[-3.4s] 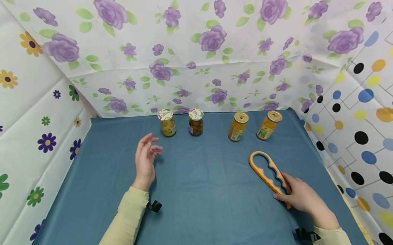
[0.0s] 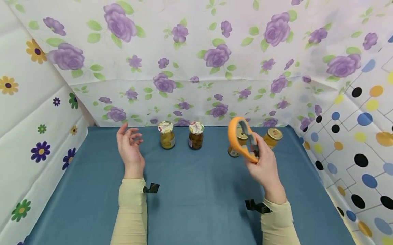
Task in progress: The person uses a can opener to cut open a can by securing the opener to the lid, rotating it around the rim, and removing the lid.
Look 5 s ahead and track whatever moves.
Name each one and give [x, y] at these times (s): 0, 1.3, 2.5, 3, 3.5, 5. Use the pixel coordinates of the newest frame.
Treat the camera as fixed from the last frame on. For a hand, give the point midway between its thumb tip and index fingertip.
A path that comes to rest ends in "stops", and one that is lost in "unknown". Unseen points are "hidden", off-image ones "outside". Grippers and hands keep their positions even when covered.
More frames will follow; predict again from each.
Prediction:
orange jar opener: [244, 142] [245, 143] [244, 149] [236, 152] [222, 154] [211, 157]
glass jar of yellow fruit: [167, 138] [167, 139] [171, 145] [197, 156] [212, 169] [207, 167]
white patterned jar lid: [165, 127] [165, 129] [169, 136] [197, 143] [215, 154] [211, 156]
left hand: [128, 127] [166, 134] [175, 139] [203, 148] [218, 161] [212, 160]
right hand: [245, 144] [246, 143] [245, 147] [242, 150] [231, 152] [213, 150]

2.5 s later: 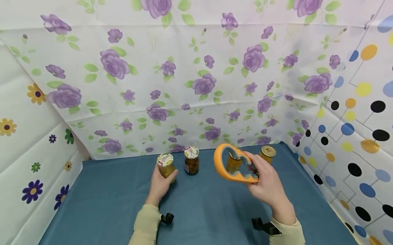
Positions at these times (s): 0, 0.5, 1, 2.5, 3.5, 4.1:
orange jar opener: [238, 166] [231, 170] [217, 173] [206, 178] stops
glass jar of yellow fruit: [166, 169] [192, 177] [208, 190] [204, 188] stops
white patterned jar lid: [165, 160] [191, 164] [210, 174] [206, 176] [208, 176] [206, 173]
left hand: [170, 162] [198, 169] [214, 181] [209, 181] [207, 182] [205, 180]
right hand: [239, 164] [236, 168] [226, 170] [208, 170] stops

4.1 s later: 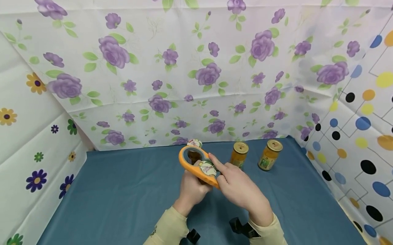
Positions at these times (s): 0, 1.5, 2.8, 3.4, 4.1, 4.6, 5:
orange jar opener: [206, 170] [210, 179] [209, 185] [206, 185] [206, 184] [209, 180] [208, 181]
glass jar of yellow fruit: [204, 182] [204, 194] [205, 203] [204, 198] [202, 197] [196, 185] [182, 167]
white patterned jar lid: [208, 168] [210, 178] [210, 184] [207, 184] [208, 184] [209, 180] [209, 181]
left hand: [207, 174] [212, 190] [211, 197] [210, 194] [208, 193] [207, 183] [188, 166]
right hand: [211, 162] [222, 184] stops

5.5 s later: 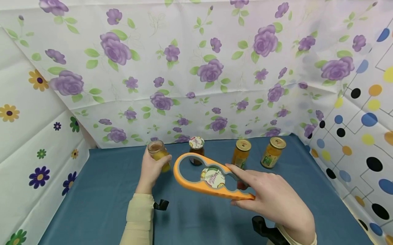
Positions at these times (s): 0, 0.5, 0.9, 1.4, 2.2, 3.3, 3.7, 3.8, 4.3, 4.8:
orange jar opener: [212, 178] [213, 177] [213, 177] [214, 177] [215, 176] [215, 176] [216, 171] [214, 170] [212, 161] [207, 165]
glass jar of yellow fruit: [160, 156] [150, 158] [151, 159] stops
white patterned jar lid: [213, 178] [213, 177] [214, 177] [215, 177] [216, 176] [216, 176] [216, 171] [215, 170] [214, 161] [209, 165]
left hand: [165, 149] [154, 150] [156, 152] [156, 154] [155, 153] [119, 140] [141, 140] [157, 143] [194, 150] [201, 155]
right hand: [224, 183] [225, 182] [226, 182] [227, 182] [228, 182] [227, 182] [227, 177] [227, 175] [226, 168] [222, 171]

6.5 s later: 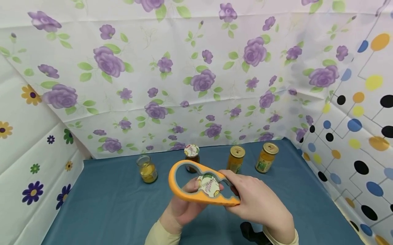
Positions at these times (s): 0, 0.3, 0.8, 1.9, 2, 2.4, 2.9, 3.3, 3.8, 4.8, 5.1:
orange jar opener: [206, 185] [206, 188] [207, 187] [213, 189] [212, 190] [212, 190] [213, 192] [212, 192] [212, 192] [203, 199] [210, 194]
white patterned jar lid: [209, 185] [209, 188] [210, 187] [191, 184] [180, 178] [158, 172] [145, 171] [144, 173] [150, 179] [152, 188] [153, 189]
left hand: [207, 176] [209, 179] [207, 177] [189, 171] [180, 167] [157, 160] [145, 163] [145, 166] [154, 171] [154, 187] [155, 187]
right hand: [215, 186] [217, 187] [219, 187] [224, 186] [224, 187] [223, 187] [224, 187] [224, 188] [224, 188] [214, 192] [221, 190]

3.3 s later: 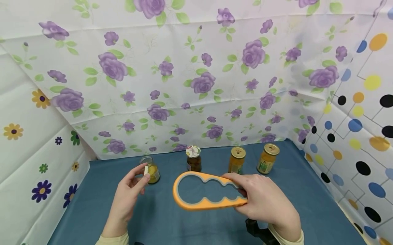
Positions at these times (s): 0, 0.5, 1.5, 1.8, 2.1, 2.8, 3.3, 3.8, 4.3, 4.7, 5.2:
orange jar opener: [211, 191] [212, 191] [203, 199] [210, 194] [210, 196] [213, 194] [220, 187] [220, 187] [222, 186] [222, 186] [225, 184]
white patterned jar lid: [146, 173] [152, 178] [154, 188] stops
left hand: [147, 166] [155, 171] [157, 187] [158, 187] [157, 188] [156, 189] [155, 187] [155, 178] [157, 173] [168, 169] [184, 156]
right hand: [223, 187] [223, 187] [214, 192] [221, 190] [221, 192] [224, 190] [230, 185] [232, 185] [234, 185] stops

